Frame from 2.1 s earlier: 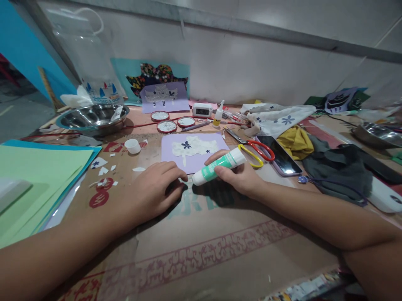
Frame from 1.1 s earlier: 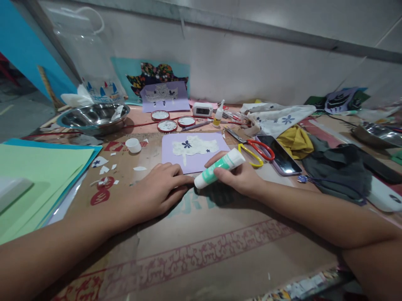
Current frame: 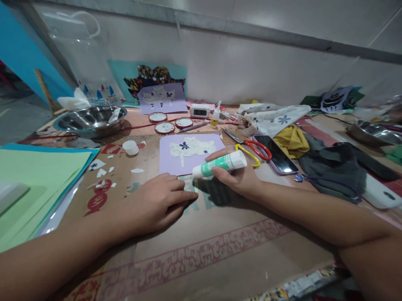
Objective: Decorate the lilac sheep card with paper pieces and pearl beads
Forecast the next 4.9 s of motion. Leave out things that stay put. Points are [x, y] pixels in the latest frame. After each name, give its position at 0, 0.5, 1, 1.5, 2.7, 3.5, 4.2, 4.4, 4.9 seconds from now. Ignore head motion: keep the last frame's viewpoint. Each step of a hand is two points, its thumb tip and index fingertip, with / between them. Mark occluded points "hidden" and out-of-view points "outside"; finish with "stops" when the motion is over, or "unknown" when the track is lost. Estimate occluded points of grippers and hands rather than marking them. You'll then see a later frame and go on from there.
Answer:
green and white glue stick: [218, 166] [212, 171] [212, 172] [215, 172] [215, 176] [213, 175] [218, 143] [228, 130] [200, 114]
left hand: [185, 202]/[198, 198] [185, 203]/[198, 199] [185, 203]/[198, 199] [185, 202]/[197, 199] [185, 203]/[197, 200] [185, 203]/[198, 200] [184, 188]/[183, 195] stops
right hand: [207, 172]/[206, 164] [201, 180]/[200, 170] [202, 181]/[201, 173] [206, 179]/[204, 172] [207, 181]/[204, 174] [204, 185]/[201, 174] [219, 146]/[214, 138] [220, 144]/[217, 128] [199, 121]/[200, 112]

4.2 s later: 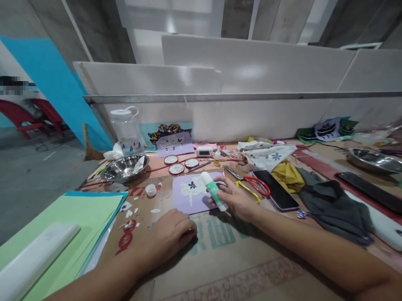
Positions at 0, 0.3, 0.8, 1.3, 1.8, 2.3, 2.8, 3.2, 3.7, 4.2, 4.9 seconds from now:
green and white glue stick: [214, 191] [222, 178] [203, 159] stops
lilac card with white sheep: [196, 191] [196, 191] [196, 191] [196, 191] [196, 191] [196, 191] [196, 191] [196, 191] [196, 191] [196, 191] [198, 204]
small white paper strip with dark mark: hidden hidden hidden hidden [206, 195] [205, 190] [210, 193] [208, 193] [208, 195] [210, 195] [214, 202]
left hand: [192, 228]/[192, 234] [193, 229]/[192, 238] [191, 229]/[192, 237] [187, 225]/[190, 233] [202, 194]/[201, 197] [206, 199]/[206, 200] [206, 203]/[213, 200] [204, 198]/[204, 195] [203, 195]/[202, 198] [206, 196]/[205, 201] [225, 264]/[214, 230]
right hand: [217, 191]/[214, 181] [219, 186]/[216, 172] [203, 162]/[203, 155] [205, 169]/[206, 159] [209, 199]/[208, 199] [210, 199]/[208, 197] [212, 194]/[213, 197] [211, 196]/[213, 197] [212, 195]/[213, 196] [212, 195]/[213, 197] [217, 203]/[212, 205]

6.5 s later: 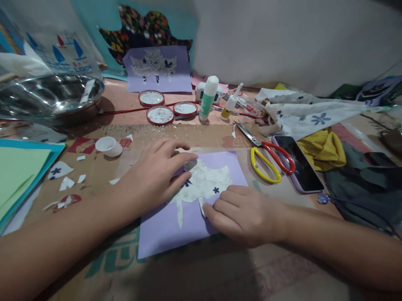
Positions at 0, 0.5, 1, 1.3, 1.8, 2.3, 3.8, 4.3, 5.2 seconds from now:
left hand: [189, 171]/[195, 160] [190, 184]/[198, 188] [193, 194]/[198, 199] [193, 199]/[194, 203] [192, 199]/[197, 202] [194, 202]/[195, 204] [193, 206]/[199, 204] [192, 204]/[200, 204] [185, 170]/[195, 169]
right hand: [212, 215]/[208, 213] [212, 212]/[211, 215] [211, 213]/[214, 217] [211, 212]/[214, 216] [210, 212]/[214, 216] [209, 217]/[210, 214] [212, 219]/[212, 220] [214, 224]/[210, 219] [220, 216]/[209, 224]

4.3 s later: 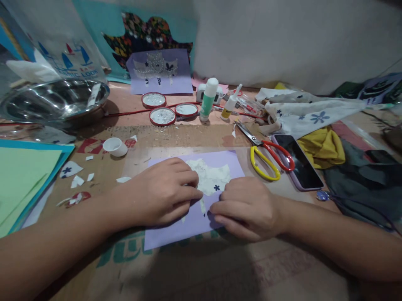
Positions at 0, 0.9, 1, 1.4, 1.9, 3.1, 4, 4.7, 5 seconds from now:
left hand: [194, 200]/[201, 200] [187, 168]/[196, 167] [187, 165]/[195, 162] [195, 254]/[210, 210] outside/[219, 239] [166, 130]/[173, 127] [185, 113]/[185, 106] [189, 110]/[188, 103] [188, 110]/[188, 103]
right hand: [215, 218]/[211, 214] [221, 212]/[210, 219] [226, 191]/[219, 199] [228, 180]/[224, 187] [243, 145]/[228, 154] [225, 158]/[220, 150] stops

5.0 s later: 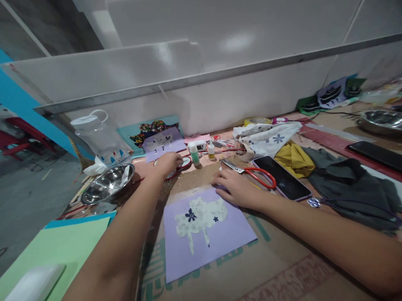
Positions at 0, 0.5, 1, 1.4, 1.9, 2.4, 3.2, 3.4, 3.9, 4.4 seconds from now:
green and white glue stick: [194, 155] [194, 155] [194, 155] [194, 155] [194, 155] [194, 155] [194, 154] [200, 150] [221, 202] [216, 205]
lilac card with white sheep: [204, 228] [204, 228] [204, 228] [204, 228] [206, 221] [187, 200] [180, 201] stops
small pale green paper strip: hidden hidden [184, 216] [199, 249] [200, 250] [205, 259] [206, 259] [204, 255] [202, 238] hidden
left hand: [184, 162]/[183, 157] [180, 171]/[179, 172] [177, 219]/[183, 217] [192, 246]/[201, 243] [193, 247]/[202, 246] [196, 256]/[206, 258] [199, 257]/[206, 254] [198, 251]/[202, 253] [198, 243]/[204, 239] [198, 259]/[200, 254]
right hand: [217, 190]/[212, 186] [215, 202]/[210, 188] [219, 201]/[211, 186] [226, 207]/[209, 184] [224, 187]/[215, 175] [210, 174]/[212, 177] [193, 158]/[196, 156] [199, 159]/[201, 157] [216, 213]/[217, 197] [220, 211]/[213, 189]

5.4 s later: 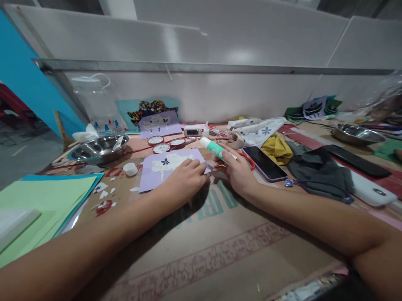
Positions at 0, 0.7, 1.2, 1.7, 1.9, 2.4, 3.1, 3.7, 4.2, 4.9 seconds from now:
green and white glue stick: [219, 150] [219, 150] [213, 150] [212, 155] [213, 157] [212, 160] [207, 172] [200, 178] [204, 175] [206, 176]
left hand: [204, 182]/[205, 182] [189, 165]/[187, 167] [132, 140]/[129, 145] [138, 151]/[141, 155] [174, 186]/[176, 189] [178, 206]/[173, 214] [187, 216]/[193, 207] [186, 215]/[191, 211] [179, 198]/[172, 211] [189, 198]/[187, 189]
right hand: [220, 151]/[215, 145] [218, 152]/[215, 146] [216, 153]/[214, 148] [216, 155]/[210, 149] [215, 156]/[211, 153] [217, 151]/[214, 157] [206, 174]/[206, 169] [200, 181]/[202, 177] [204, 171]/[204, 171] [210, 187]/[206, 172]

